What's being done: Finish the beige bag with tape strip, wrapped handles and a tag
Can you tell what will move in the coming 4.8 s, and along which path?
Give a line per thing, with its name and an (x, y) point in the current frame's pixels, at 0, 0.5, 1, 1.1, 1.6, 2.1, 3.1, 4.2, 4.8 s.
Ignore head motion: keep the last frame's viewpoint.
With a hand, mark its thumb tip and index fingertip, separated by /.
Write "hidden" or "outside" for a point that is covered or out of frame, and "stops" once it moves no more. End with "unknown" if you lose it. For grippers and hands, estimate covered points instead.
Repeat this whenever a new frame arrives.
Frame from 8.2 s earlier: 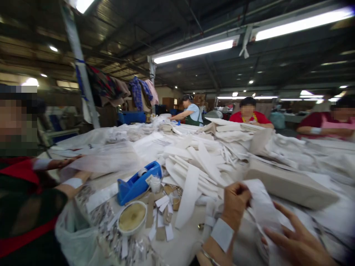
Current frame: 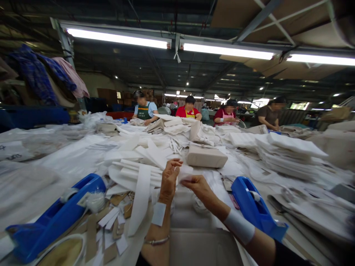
translucent wrapping strip: (185, 185) (195, 216) (189, 252) (190, 249) (191, 248) (191, 255) outside outside (190, 248)
left hand: (178, 167)/(182, 169) (189, 191)/(188, 194) (188, 191)/(188, 194) (189, 184)/(190, 187) (178, 247)/(192, 233) (180, 254)/(195, 247) outside outside outside
right hand: (181, 183)/(181, 186) (196, 211)/(187, 215) (197, 250)/(185, 257) (199, 253)/(186, 260) (203, 256)/(188, 261) outside outside unknown

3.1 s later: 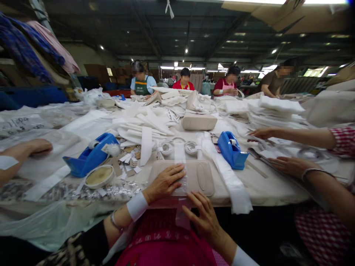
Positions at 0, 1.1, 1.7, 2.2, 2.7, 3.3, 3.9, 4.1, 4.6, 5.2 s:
translucent wrapping strip: (181, 177) (180, 182) (179, 164) (176, 145) (174, 141) (177, 152) (178, 169) (179, 173) (179, 176) (180, 179)
left hand: (181, 185)/(188, 173) (181, 186)/(187, 175) (179, 183)/(187, 170) (175, 187)/(185, 169) (175, 187)/(185, 170) (175, 186)/(184, 168) (173, 178)/(185, 170) (178, 183)/(186, 174) (179, 187)/(187, 180) (180, 187)/(186, 181)
right hand: (195, 213)/(183, 211) (181, 245)/(176, 247) (189, 157)/(179, 151) (181, 132)/(177, 132) (177, 124)/(176, 127) (180, 146)/(175, 148) (183, 181)/(177, 181) (188, 194)/(178, 189) (188, 206)/(178, 197) (192, 208)/(178, 205)

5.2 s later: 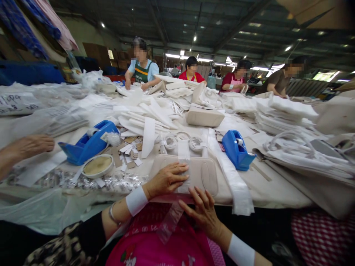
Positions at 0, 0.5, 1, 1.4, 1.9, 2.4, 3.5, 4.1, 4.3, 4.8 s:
translucent wrapping strip: (183, 176) (184, 183) (184, 182) (184, 165) (183, 163) (184, 167) stops
piece of clear tape: hidden hidden hidden hidden hidden hidden hidden (254, 156) (253, 158) (215, 148)
left hand: (183, 184)/(190, 179) (183, 186)/(190, 180) (183, 188)/(190, 180) (175, 179)/(184, 169) (178, 184)/(188, 168) (184, 165)/(187, 160) (185, 164)/(188, 157) stops
right hand: (193, 206)/(180, 203) (182, 238)/(173, 234) (194, 219)/(182, 208) (184, 149)/(184, 152) (181, 149)/(183, 152) (179, 149)/(182, 149) (247, 145)/(247, 144) (258, 160)/(258, 160) (253, 162)/(251, 164) (220, 153)/(221, 159)

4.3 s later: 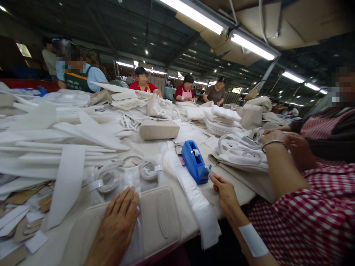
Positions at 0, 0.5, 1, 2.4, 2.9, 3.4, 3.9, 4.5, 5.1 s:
beige bag: (132, 228) (132, 228) (132, 228) (132, 228) (132, 228) (135, 232) (136, 234) (138, 212) (137, 213)
piece of clear tape: (210, 171) (172, 171) (127, 171) hidden hidden hidden hidden hidden hidden
left hand: (136, 210)/(139, 196) (134, 212)/(139, 197) (132, 213)/(137, 196) (135, 213)/(139, 196) (133, 212)/(137, 197) (130, 209)/(131, 193) (147, 187)/(155, 181) (164, 185)/(168, 178) (165, 190)/(163, 188)
right hand: (210, 176)/(209, 178) (173, 186)/(175, 195) (131, 179)/(131, 184) (129, 184)/(126, 180) (145, 178)/(140, 165) (163, 200)/(170, 183) (164, 211)/(171, 191) (158, 193)/(172, 172) (160, 195)/(172, 170)

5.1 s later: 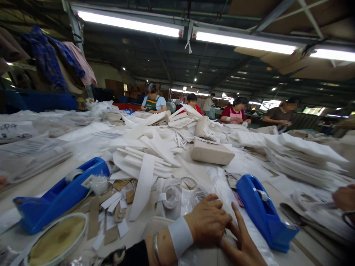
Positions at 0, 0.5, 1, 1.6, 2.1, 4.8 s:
beige bag: (194, 244) (193, 231) (193, 220) outside (218, 265) (202, 262)
white foam piece: (164, 149) (163, 148) (158, 144) (241, 174) outside hidden
right hand: (225, 237)/(234, 208) (170, 158)/(170, 155) (167, 151)/(169, 149) (247, 171)/(241, 156) (265, 262)/(245, 218) (231, 252)/(230, 254)

